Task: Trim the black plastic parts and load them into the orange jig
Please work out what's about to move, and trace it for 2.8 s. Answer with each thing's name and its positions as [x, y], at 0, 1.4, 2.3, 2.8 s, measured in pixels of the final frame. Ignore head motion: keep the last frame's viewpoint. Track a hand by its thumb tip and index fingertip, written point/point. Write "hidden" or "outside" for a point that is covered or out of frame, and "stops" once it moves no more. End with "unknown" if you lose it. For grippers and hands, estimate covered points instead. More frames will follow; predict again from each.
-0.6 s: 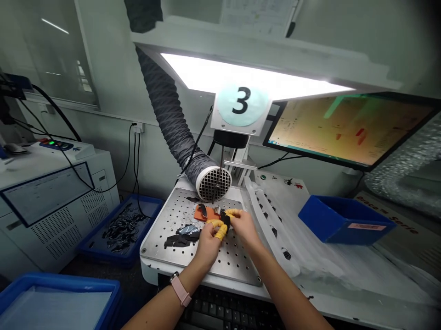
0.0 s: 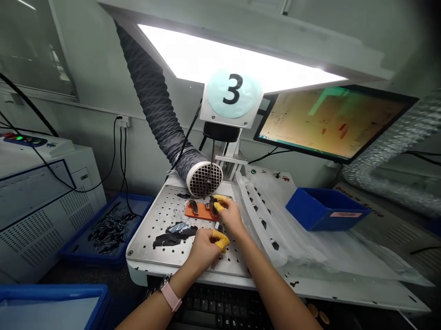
right hand: [217, 206]/[214, 197] [217, 213]/[207, 203] [215, 212]/[207, 204] [218, 209]/[211, 199]

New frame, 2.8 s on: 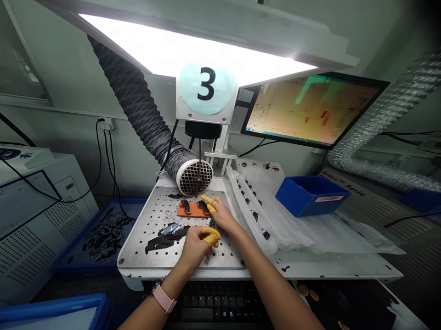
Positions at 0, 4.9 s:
right hand: [210, 206]/[202, 197] [345, 185]/[339, 181]

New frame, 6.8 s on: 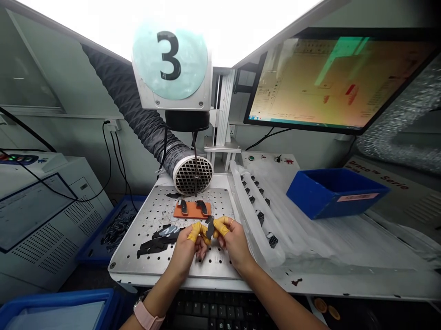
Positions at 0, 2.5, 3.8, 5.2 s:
left hand: [202, 225]/[205, 235] [215, 223]/[212, 230] [176, 223]/[176, 221] [209, 223]/[211, 232]

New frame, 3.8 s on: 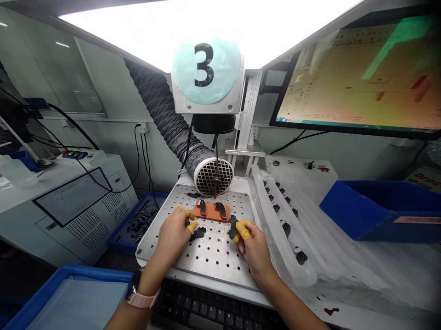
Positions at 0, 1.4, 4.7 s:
left hand: [196, 222]/[196, 221] [229, 227]/[231, 236] [242, 228]/[235, 235]

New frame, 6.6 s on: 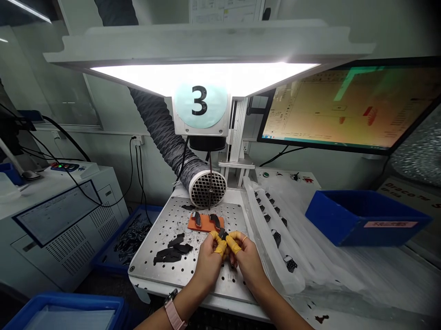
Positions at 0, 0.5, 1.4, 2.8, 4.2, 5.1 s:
black plastic part: [223, 235] [222, 235] [222, 235] [226, 237] [226, 237] [232, 242]
left hand: [227, 242]/[224, 244] [227, 242]/[224, 244] [226, 244]/[224, 244] [229, 247]/[230, 245] [229, 246]/[229, 246] [198, 216]/[198, 217]

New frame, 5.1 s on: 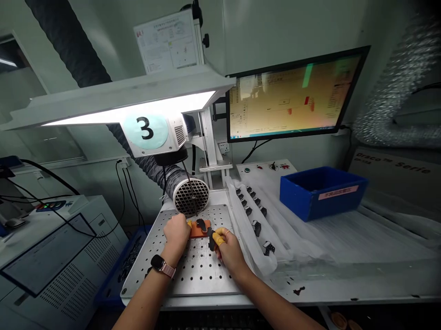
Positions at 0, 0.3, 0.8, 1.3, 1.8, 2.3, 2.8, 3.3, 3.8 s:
black plastic part: [212, 240] [212, 240] [207, 241] [175, 225] [183, 223] [183, 226] [182, 227] [183, 226] [178, 228]
black plastic part: hidden hidden [199, 257] [200, 251] [200, 251] [200, 251] [200, 251] [203, 246] [200, 247]
left hand: [184, 224]/[185, 225] [185, 223]/[182, 225] [201, 241]/[198, 248] [181, 229]/[176, 218] [184, 223]/[182, 215] [184, 227]/[179, 221] [183, 229]/[180, 230] [184, 230]/[179, 227] [185, 239]/[190, 235]
right hand: [214, 235]/[215, 238] [214, 235]/[215, 240] [210, 236]/[210, 239] [203, 257]/[199, 245] [203, 258]/[200, 249] [204, 258]/[201, 248] [204, 258]/[202, 249] [205, 251]/[204, 242] [206, 244]/[205, 237]

